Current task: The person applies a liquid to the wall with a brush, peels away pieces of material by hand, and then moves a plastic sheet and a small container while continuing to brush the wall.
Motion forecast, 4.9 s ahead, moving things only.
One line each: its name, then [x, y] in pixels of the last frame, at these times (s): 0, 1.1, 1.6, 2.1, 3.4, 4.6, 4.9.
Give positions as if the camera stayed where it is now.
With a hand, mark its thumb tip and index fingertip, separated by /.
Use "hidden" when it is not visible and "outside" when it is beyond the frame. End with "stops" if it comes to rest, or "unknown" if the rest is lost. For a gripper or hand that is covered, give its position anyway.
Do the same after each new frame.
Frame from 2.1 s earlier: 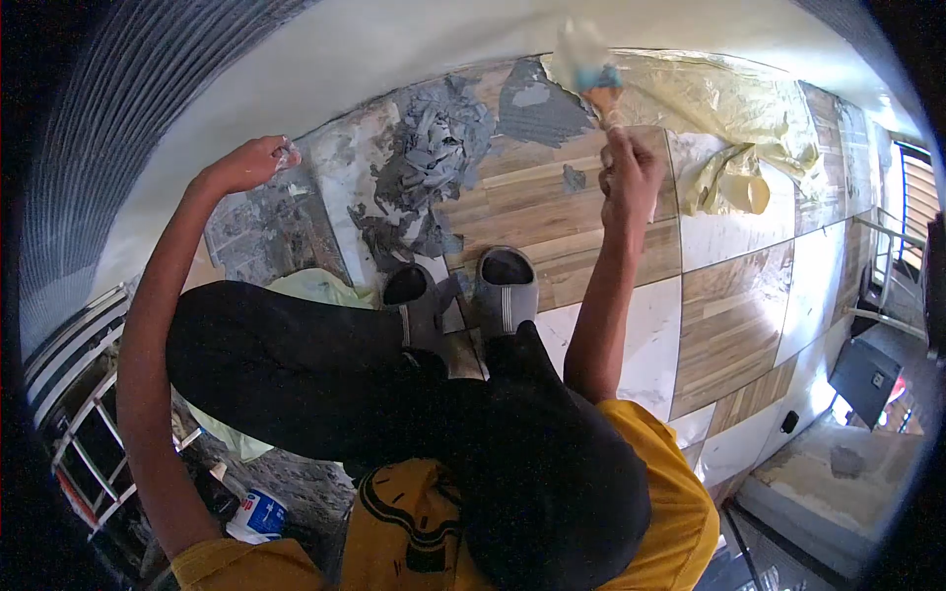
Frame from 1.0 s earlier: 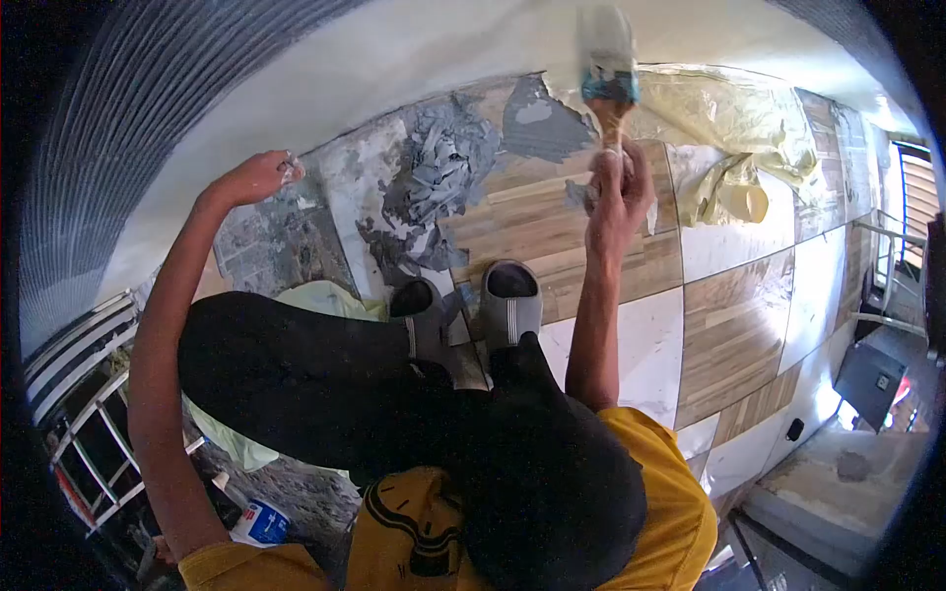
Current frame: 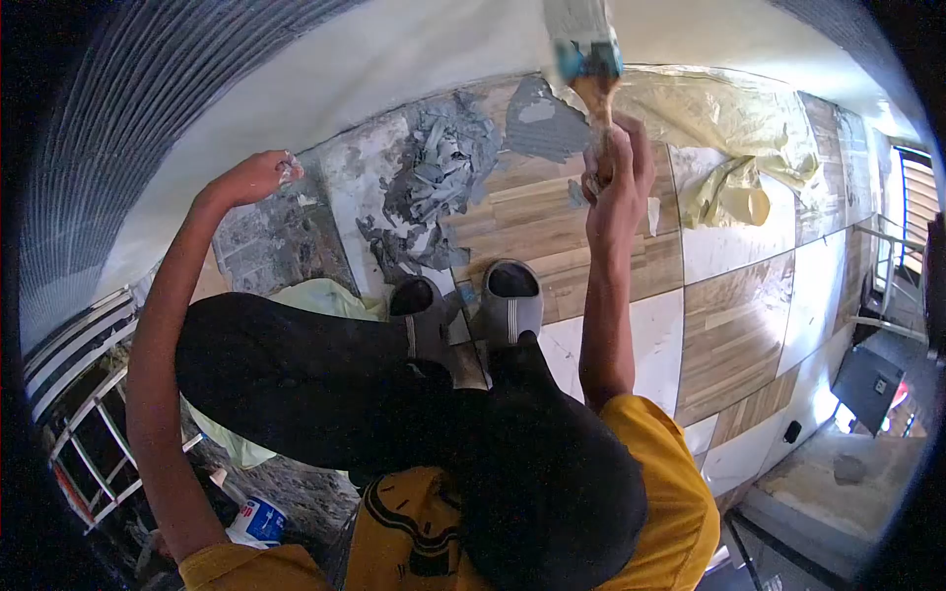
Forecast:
paintbrush with wooden handle and blue band: [591, 71] [564, 65] [576, 78] [563, 69] [559, 107] [593, 93] [589, 113]
left hand: [298, 171]/[292, 171] [294, 169]/[286, 169] [294, 172]/[284, 173] [286, 177]/[278, 177] [300, 173]/[293, 170] [342, 165]/[329, 166] [337, 170]/[323, 168]
right hand: [612, 133]/[602, 122] [572, 114]/[585, 100] [578, 127]/[586, 113] [564, 121]/[574, 108] [562, 148]/[573, 132] [608, 120]/[600, 124] [603, 132]/[598, 135]

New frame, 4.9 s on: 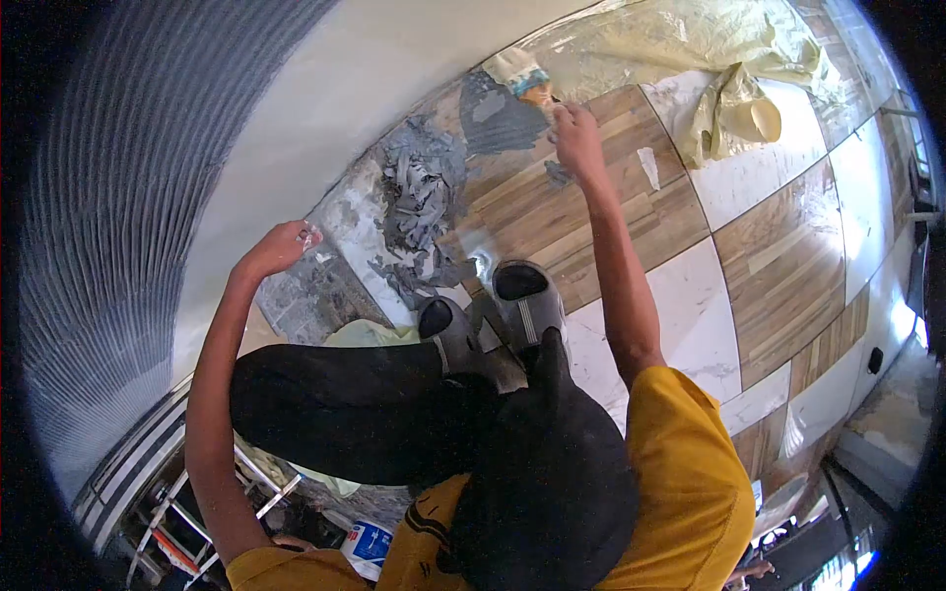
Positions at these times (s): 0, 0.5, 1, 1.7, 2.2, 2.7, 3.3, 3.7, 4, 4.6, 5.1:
paintbrush with wooden handle and blue band: [532, 89] [502, 100] [550, 70] [570, 54] [608, 31] [636, 13] [594, 19] [570, 34] [534, 86] [468, 72] [404, 51]
right hand: [554, 102]/[552, 106] [523, 113]/[526, 120] [567, 84]/[568, 87] [599, 85]/[588, 85] [644, 61]/[626, 68] [670, 47]/[655, 44] [619, 47]/[611, 48] [600, 65]/[591, 69] [564, 107]/[560, 112] [490, 86]/[494, 90] [444, 71]/[441, 79]

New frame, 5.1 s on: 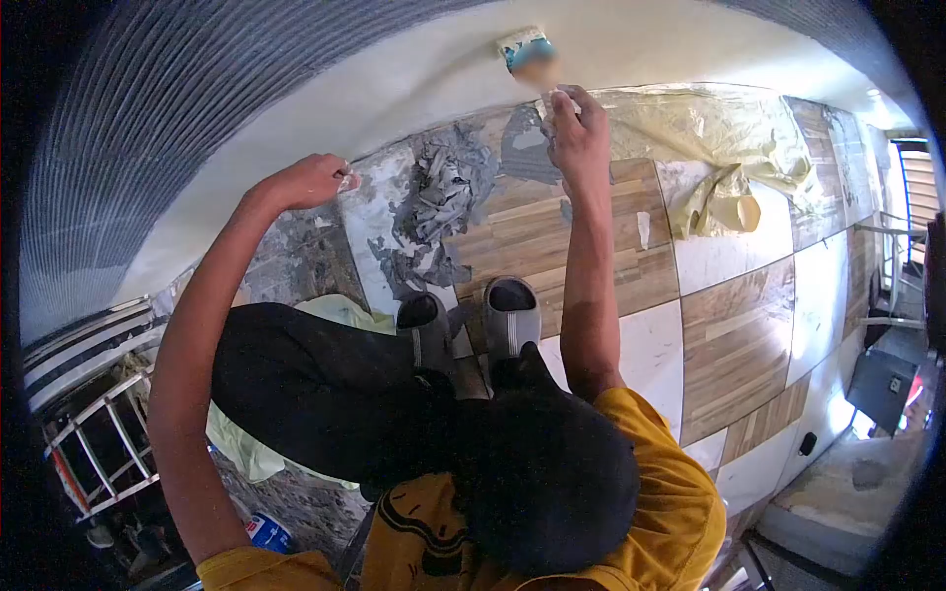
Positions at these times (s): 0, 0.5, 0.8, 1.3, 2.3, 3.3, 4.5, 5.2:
paintbrush with wooden handle and blue band: [534, 64] [528, 45] [525, 41] [534, 106] [532, 87] [533, 94] [736, 259] [753, 260]
left hand: [346, 183]/[344, 183] [353, 181]/[342, 180] [352, 182]/[338, 181] [343, 189]/[331, 189] [348, 189]/[336, 188] [346, 183]/[340, 185] [376, 175]/[365, 176] [381, 172]/[368, 169]
right hand: [559, 92]/[546, 97] [558, 77]/[543, 83] [553, 73]/[540, 77] [553, 153]/[557, 149] [539, 142]/[552, 123] [538, 143]/[554, 123] [727, 281]/[735, 280] [748, 279]/[756, 276]

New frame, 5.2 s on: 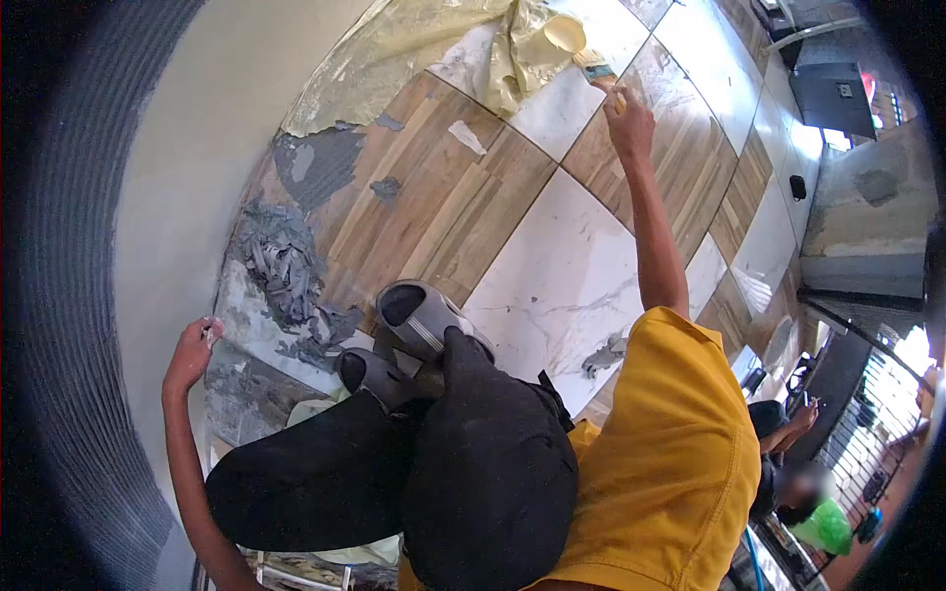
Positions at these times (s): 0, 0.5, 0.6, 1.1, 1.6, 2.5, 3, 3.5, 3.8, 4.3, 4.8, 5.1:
paintbrush with wooden handle and blue band: [602, 77] [589, 84] [585, 85] [553, 81] [556, 76] [562, 77] [545, 68] [567, 86] [551, 68] [536, 69] [546, 68] [553, 71]
right hand: [610, 101]/[618, 90] [602, 106]/[607, 93] [598, 105]/[604, 94] [571, 101]/[576, 95] [573, 110]/[577, 102] [580, 105]/[577, 105] [565, 92]/[550, 97] [580, 116]/[569, 119] [567, 107]/[575, 92] [542, 84]/[544, 78] [564, 90]/[566, 84] [578, 85]/[581, 88]

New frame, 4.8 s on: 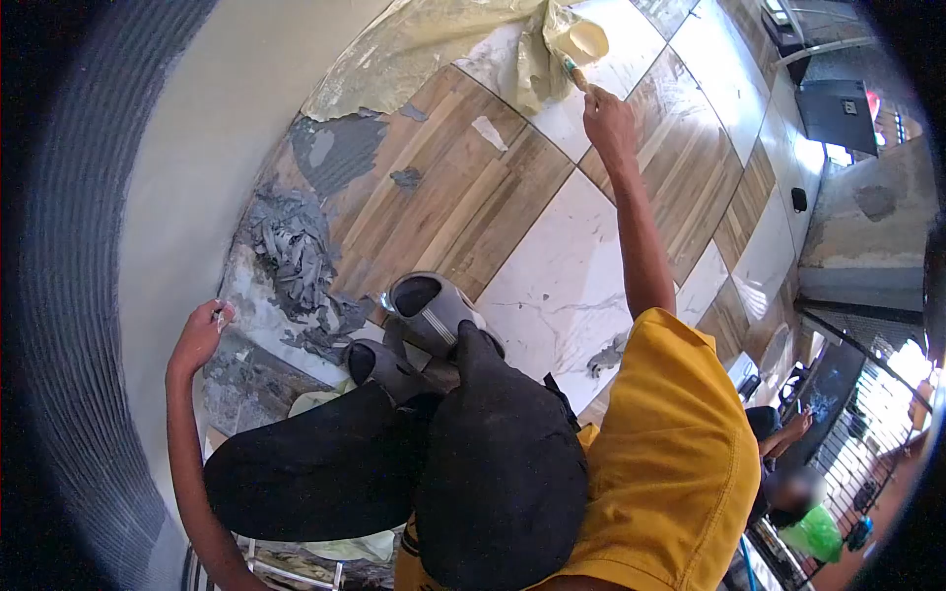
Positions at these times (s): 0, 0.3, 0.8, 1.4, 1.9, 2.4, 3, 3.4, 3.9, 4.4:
paintbrush with wooden handle and blue band: [573, 71] [577, 74] [580, 79] [623, 63] [609, 59] [617, 60] [619, 62] [613, 63] [628, 51] [329, 163]
left hand: [230, 309]/[227, 311] [225, 315]/[222, 316] [226, 315]/[221, 317] [225, 312]/[220, 308] [224, 311]/[220, 314] [227, 309]/[224, 312] [224, 315]/[220, 314] [224, 308]/[224, 313] [221, 357]/[223, 354] [203, 383]/[192, 377]
right hand: [590, 93]/[591, 88] [601, 89]/[602, 92] [605, 112]/[587, 105] [633, 83]/[640, 88] [620, 77]/[628, 85] [633, 90]/[636, 75] [632, 93]/[633, 75] [619, 99]/[612, 90] [624, 107]/[612, 87] [347, 218]/[336, 200]

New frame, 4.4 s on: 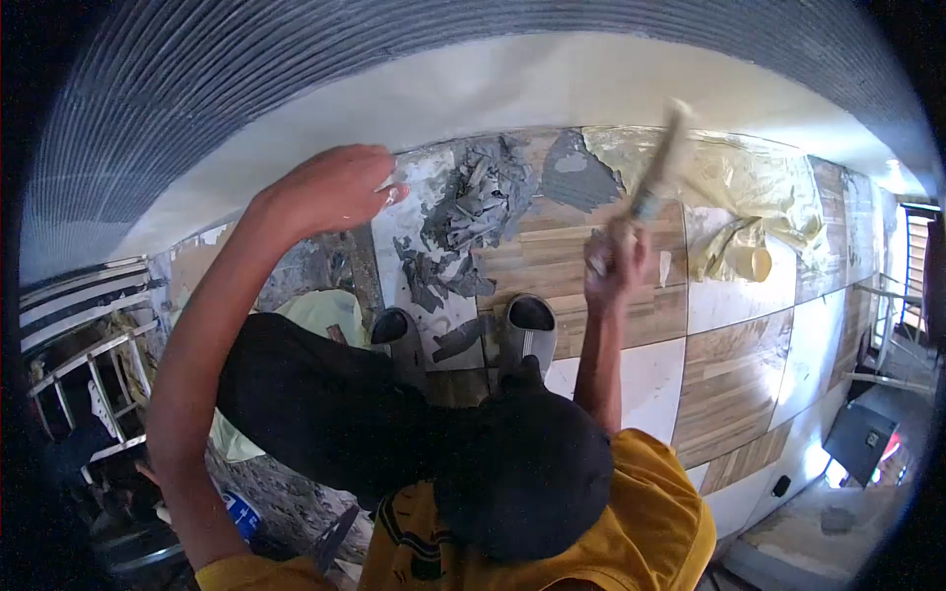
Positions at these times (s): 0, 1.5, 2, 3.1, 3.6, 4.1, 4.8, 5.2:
paintbrush with wooden handle and blue band: [647, 199] [557, 139] [553, 148] [567, 168] [566, 157] [593, 135] [565, 148] [565, 154]
left hand: [398, 192]/[379, 177] [329, 216]/[313, 214] [334, 213]/[322, 208] [346, 213]/[333, 206] [345, 213]/[335, 205] [340, 211]/[332, 204] [344, 209]/[331, 204] [346, 206]/[339, 197]
right hand: [624, 236]/[622, 219] [559, 172]/[560, 172] [555, 178]/[554, 178] [576, 189]/[570, 204] [574, 178]/[565, 189] [609, 176]/[593, 177] [584, 171]/[572, 183] [577, 179]/[563, 188]

